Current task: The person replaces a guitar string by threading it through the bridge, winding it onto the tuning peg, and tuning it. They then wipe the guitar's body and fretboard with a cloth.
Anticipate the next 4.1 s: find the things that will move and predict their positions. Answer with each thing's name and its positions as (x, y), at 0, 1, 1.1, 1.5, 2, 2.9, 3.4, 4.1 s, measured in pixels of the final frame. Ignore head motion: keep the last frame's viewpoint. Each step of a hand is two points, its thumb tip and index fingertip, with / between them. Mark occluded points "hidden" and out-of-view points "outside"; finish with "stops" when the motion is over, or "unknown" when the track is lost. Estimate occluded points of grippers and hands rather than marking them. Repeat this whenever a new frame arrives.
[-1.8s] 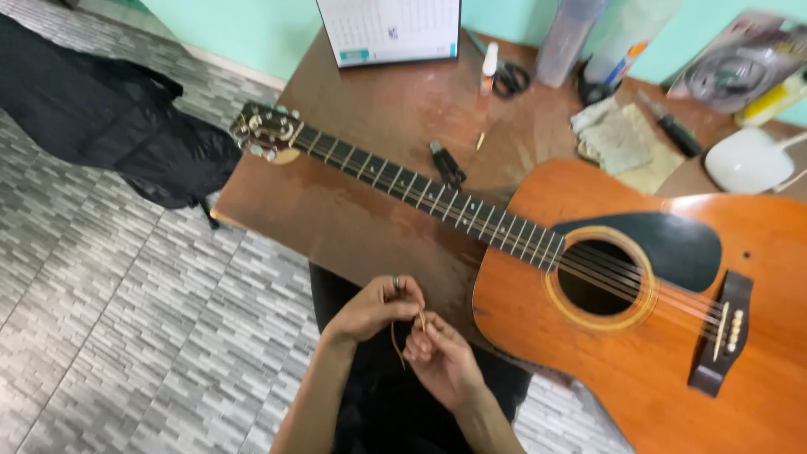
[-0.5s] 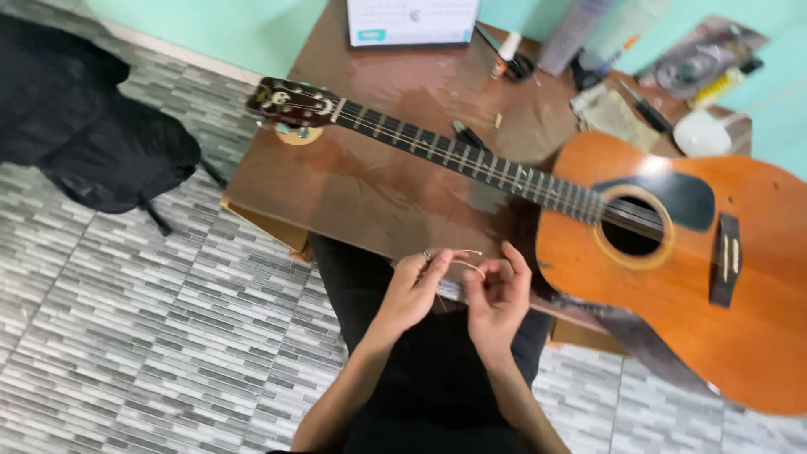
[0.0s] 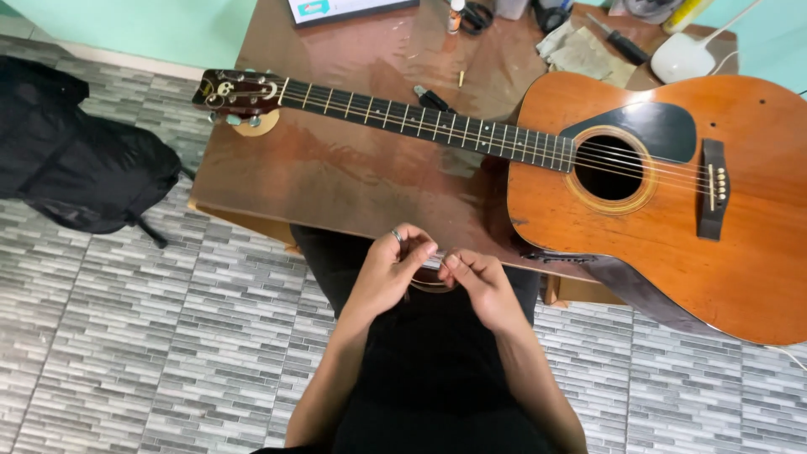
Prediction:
bronze guitar string: (430, 280) (390, 253) (389, 256) (368, 289) (409, 293) (408, 295) (426, 286) (344, 261)
left hand: (434, 246)/(435, 246) (364, 206)/(381, 200) (355, 210)/(365, 197) (330, 251)/(325, 257) (404, 253)/(412, 245) (418, 244)/(422, 255) (402, 240)/(416, 232) (210, 223)/(220, 220)
right hand: (447, 253)/(443, 282) (483, 292)/(466, 290) (493, 298)/(476, 296) (436, 319)/(417, 304) (430, 253)/(423, 245) (446, 235)/(434, 232) (465, 232)/(455, 230) (458, 295)/(452, 300)

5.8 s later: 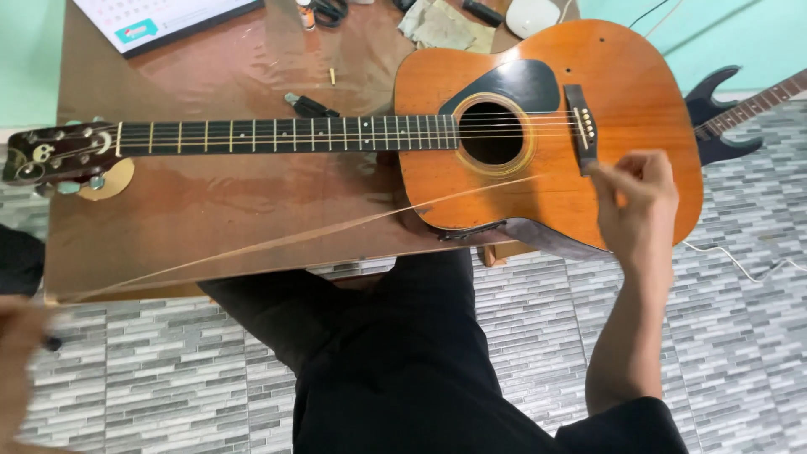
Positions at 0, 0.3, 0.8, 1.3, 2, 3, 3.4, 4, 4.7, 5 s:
bronze guitar string: (322, 231) (384, 175) (409, 184) (397, 157) (360, 179) (381, 187) (392, 188) (389, 190) (383, 183) (371, 161)
cream bridge pin: (332, 76) (332, 76) (332, 76) (332, 76) (332, 76) (620, 131) (610, 142) (609, 144) (596, 148) (596, 145)
left hand: (50, 306)/(49, 318) (204, 239)/(200, 240) (229, 243)/(225, 246) (249, 233)/(250, 234) (269, 238)/(272, 235) (261, 249)/(262, 250) (242, 248)/(241, 251) (234, 250)/(231, 251) (209, 210)/(204, 207) (189, 166)/(186, 169)
right hand: (594, 170)/(585, 168) (620, 144)/(613, 139) (615, 144)/(609, 143) (600, 151)/(602, 140) (393, 57)/(395, 63) (630, 126)/(630, 120) (618, 138)/(619, 137) (618, 140)/(619, 138) (605, 154)/(599, 145) (603, 157)/(597, 145)

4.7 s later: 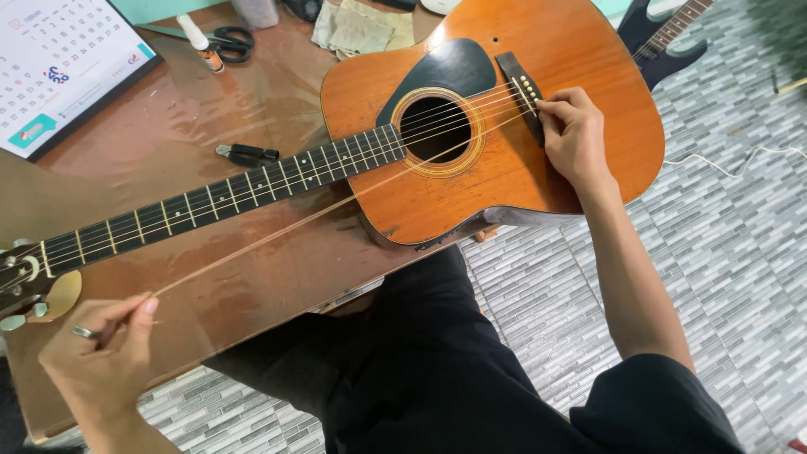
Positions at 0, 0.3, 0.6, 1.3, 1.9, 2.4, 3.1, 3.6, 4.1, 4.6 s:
bronze guitar string: (330, 208) (313, 188) (302, 182) (220, 212) (212, 244) (254, 258) (244, 231) (299, 234) (287, 248) (284, 250)
left hand: (154, 297)/(147, 296) (119, 257)/(116, 262) (106, 243)/(103, 245) outside outside (52, 351)/(47, 348) (68, 339)/(64, 333) (21, 320)/outside (0, 309)/outside (6, 307)/outside
right hand: (544, 112)/(536, 105) (544, 116)/(534, 104) (550, 117)/(534, 103) (380, 141)/(351, 120) (13, 336)/(20, 342) (44, 369)/(43, 383) (45, 343)/(37, 342) (32, 279)/(38, 282) (48, 276)/(50, 287) (43, 276)/(50, 287)

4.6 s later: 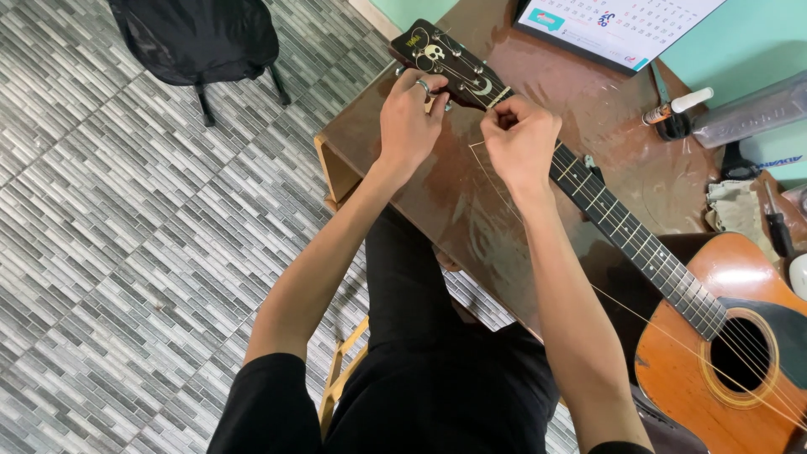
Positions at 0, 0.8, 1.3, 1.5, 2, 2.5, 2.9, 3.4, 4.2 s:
bronze guitar string: (618, 303) (623, 280) (634, 288) (633, 286) (636, 267) (612, 292) (659, 260) (639, 251) (622, 236)
left hand: (443, 94)/(444, 82) (447, 69)/(450, 75) (439, 80)/(438, 85) (443, 88)/(438, 87) (444, 79)/(436, 84) (431, 73)/(434, 86) (437, 75)/(436, 88) (424, 82)/(430, 75) (375, 76)/(380, 71)
right hand: (497, 117)/(491, 126) (480, 93)/(474, 92) (480, 91)/(476, 96) (475, 93)/(474, 89) (516, 120)/(510, 114) (566, 121)/(544, 108) (497, 114)/(492, 56) (490, 98)/(496, 108) (471, 88)/(469, 97)

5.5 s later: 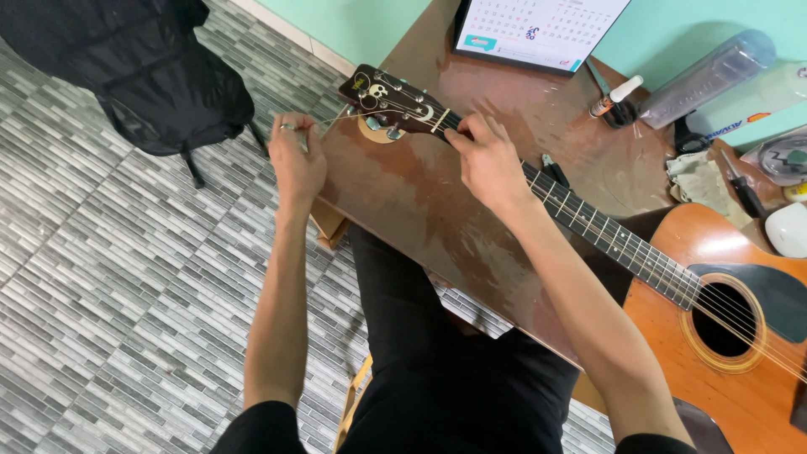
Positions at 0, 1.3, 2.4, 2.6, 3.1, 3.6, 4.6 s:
bronze guitar string: (586, 233) (554, 222) (614, 249) (616, 253) stops
left hand: (315, 128)/(314, 127) (381, 111)/(386, 108) (399, 155)/(385, 148) (401, 137)/(392, 143) (405, 139)/(395, 134) (391, 137)/(395, 138) (399, 139)/(396, 132)
right hand: (464, 141)/(450, 137) (476, 167)/(466, 139) (498, 185)/(474, 151) stops

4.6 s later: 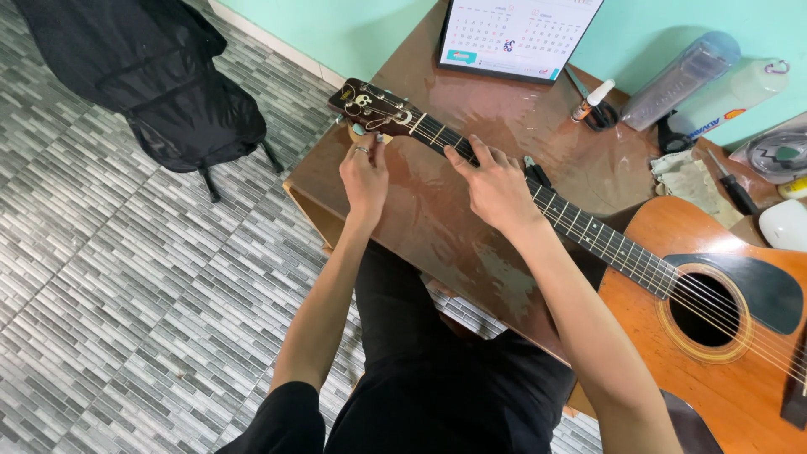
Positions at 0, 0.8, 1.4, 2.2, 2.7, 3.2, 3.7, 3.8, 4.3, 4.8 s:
left hand: (378, 141)/(376, 136) (383, 141)/(375, 143) (377, 133)/(380, 150) (378, 139)/(374, 143) (373, 133)/(379, 152) (380, 140)/(372, 139) (382, 144)/(371, 145) (378, 140)/(371, 142) (379, 140)/(372, 139) (370, 136)/(385, 150)
right hand: (476, 180)/(447, 148) (475, 179)/(446, 147) (475, 180)/(447, 149) (475, 180)/(446, 147) (474, 180)/(448, 150) (476, 182)/(448, 147) (475, 183)/(447, 147) (476, 184)/(447, 147) (476, 184)/(447, 146) (443, 172)/(421, 138)

